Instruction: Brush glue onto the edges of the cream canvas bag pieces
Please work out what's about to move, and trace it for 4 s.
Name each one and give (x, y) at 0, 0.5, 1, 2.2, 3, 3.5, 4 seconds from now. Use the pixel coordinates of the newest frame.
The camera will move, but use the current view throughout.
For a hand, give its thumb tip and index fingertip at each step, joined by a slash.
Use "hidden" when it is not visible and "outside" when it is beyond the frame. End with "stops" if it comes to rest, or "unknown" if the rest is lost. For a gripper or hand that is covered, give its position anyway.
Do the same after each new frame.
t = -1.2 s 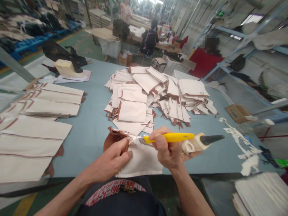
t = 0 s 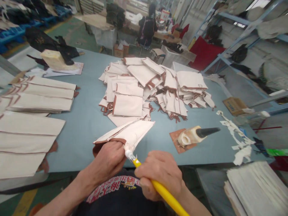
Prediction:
yellow-handled glue brush: (155, 183) (164, 160) (145, 114) (163, 130) (175, 139) (171, 144) (161, 141)
bunch of cream canvas bag pieces with brown trim: (125, 138) (125, 136) (126, 142) (136, 144) (121, 143) (136, 154) (131, 145)
left hand: (125, 150)/(125, 161) (124, 148)/(124, 158) (124, 158)/(132, 165) (134, 143)/(132, 140) (132, 141)/(130, 145) (136, 144)/(133, 145) (137, 145)/(137, 147)
right hand: (146, 176)/(138, 176) (150, 160)/(142, 164) (144, 114)/(140, 113) (159, 128)/(155, 123) (174, 136)/(162, 139) (160, 140)/(153, 141) (155, 139)/(148, 144)

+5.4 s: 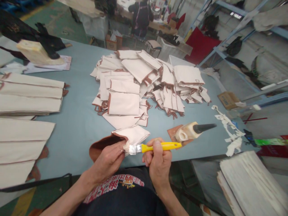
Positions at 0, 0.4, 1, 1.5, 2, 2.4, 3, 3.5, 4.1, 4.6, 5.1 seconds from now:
yellow-handled glue brush: (153, 148) (148, 144) (139, 143) (149, 133) (147, 135) (140, 142) (136, 121) (156, 132) (155, 144) (143, 150) (148, 138)
bunch of cream canvas bag pieces with brown trim: (122, 141) (121, 140) (120, 138) (117, 138) (116, 137) (115, 138) (119, 150) (125, 143) (129, 149) (120, 149) (119, 150)
left hand: (124, 150)/(133, 150) (122, 149)/(131, 149) (121, 147)/(130, 145) (117, 146)/(124, 145) (115, 148)/(124, 145) (115, 150)/(122, 152) (116, 156)/(123, 150) (118, 141)/(111, 148) (124, 147)/(121, 150) (126, 148)/(125, 153) (121, 149)/(119, 157)
right hand: (159, 136)/(151, 146) (156, 134)/(148, 143) (147, 131)/(141, 140) (149, 126)/(144, 134) (146, 127)/(143, 136) (145, 129)/(142, 138) (133, 120)/(130, 119) (147, 128)/(141, 130) (141, 139)/(134, 144) (130, 149)/(125, 156) (143, 137)/(137, 137)

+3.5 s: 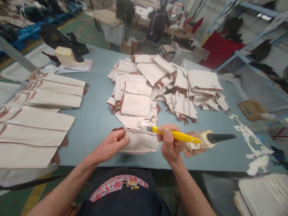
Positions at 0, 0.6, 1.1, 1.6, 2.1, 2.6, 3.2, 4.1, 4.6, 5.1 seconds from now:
yellow-handled glue brush: (169, 133) (169, 144) (156, 149) (162, 138) (164, 162) (161, 141) (152, 171) (160, 168) (161, 147) (163, 162)
bunch of cream canvas bag pieces with brown trim: (136, 141) (141, 147) (133, 146) (131, 147) (131, 137) (134, 138) (133, 135) (133, 135) (133, 134) (133, 138)
left hand: (131, 138)/(123, 143) (137, 144)/(132, 146) (138, 145)/(136, 150) (133, 146)/(130, 154) (133, 147)/(132, 156) (132, 148)/(135, 156) (133, 144)/(133, 153) (133, 145)/(134, 154) (132, 144)/(133, 152) (136, 150)/(139, 157)
right hand: (161, 128)/(153, 130) (155, 137)/(148, 141) (145, 146)/(138, 152) (157, 136)/(150, 135) (155, 151)/(148, 156) (166, 132)/(158, 143) (143, 164)/(139, 164) (148, 163)/(144, 164) (169, 139)/(161, 146) (160, 152)/(156, 156)

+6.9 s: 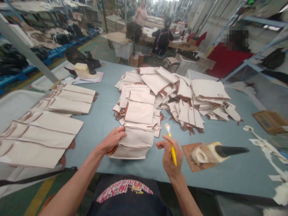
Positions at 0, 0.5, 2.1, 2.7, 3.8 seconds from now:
yellow-handled glue brush: (171, 145) (142, 139) (111, 95) (95, 83) (93, 108)
bunch of cream canvas bag pieces with brown trim: (132, 142) (129, 143) (95, 113) (78, 101) (67, 94)
left hand: (127, 135)/(127, 136) (117, 139)/(114, 142) (85, 116)/(89, 116) (67, 105)/(67, 106) (50, 94)/(57, 94)
right hand: (167, 141)/(162, 136) (135, 139)/(135, 141) (101, 97)/(111, 99) (93, 87)/(93, 86) (87, 112)/(88, 111)

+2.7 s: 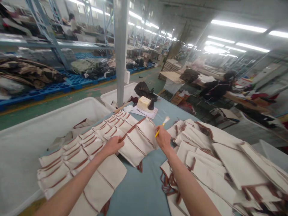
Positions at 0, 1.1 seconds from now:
yellow-handled glue brush: (162, 127) (171, 193)
left hand: (127, 142)/(126, 140) (129, 139)/(129, 134)
right hand: (157, 131)/(157, 129) (160, 192)/(162, 192)

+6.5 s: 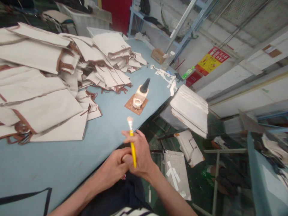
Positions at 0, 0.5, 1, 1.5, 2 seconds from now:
yellow-handled glue brush: (132, 142) (145, 153) (162, 144) (135, 135) (136, 144)
left hand: (137, 161)/(140, 158) (134, 153)/(127, 132) (139, 161)/(128, 130) (152, 206)/(155, 159) (144, 212)/(153, 162)
right hand: (121, 157)/(122, 144) (132, 166)/(133, 155) (150, 139)/(152, 146) (129, 149)/(124, 137) (136, 150)/(126, 144)

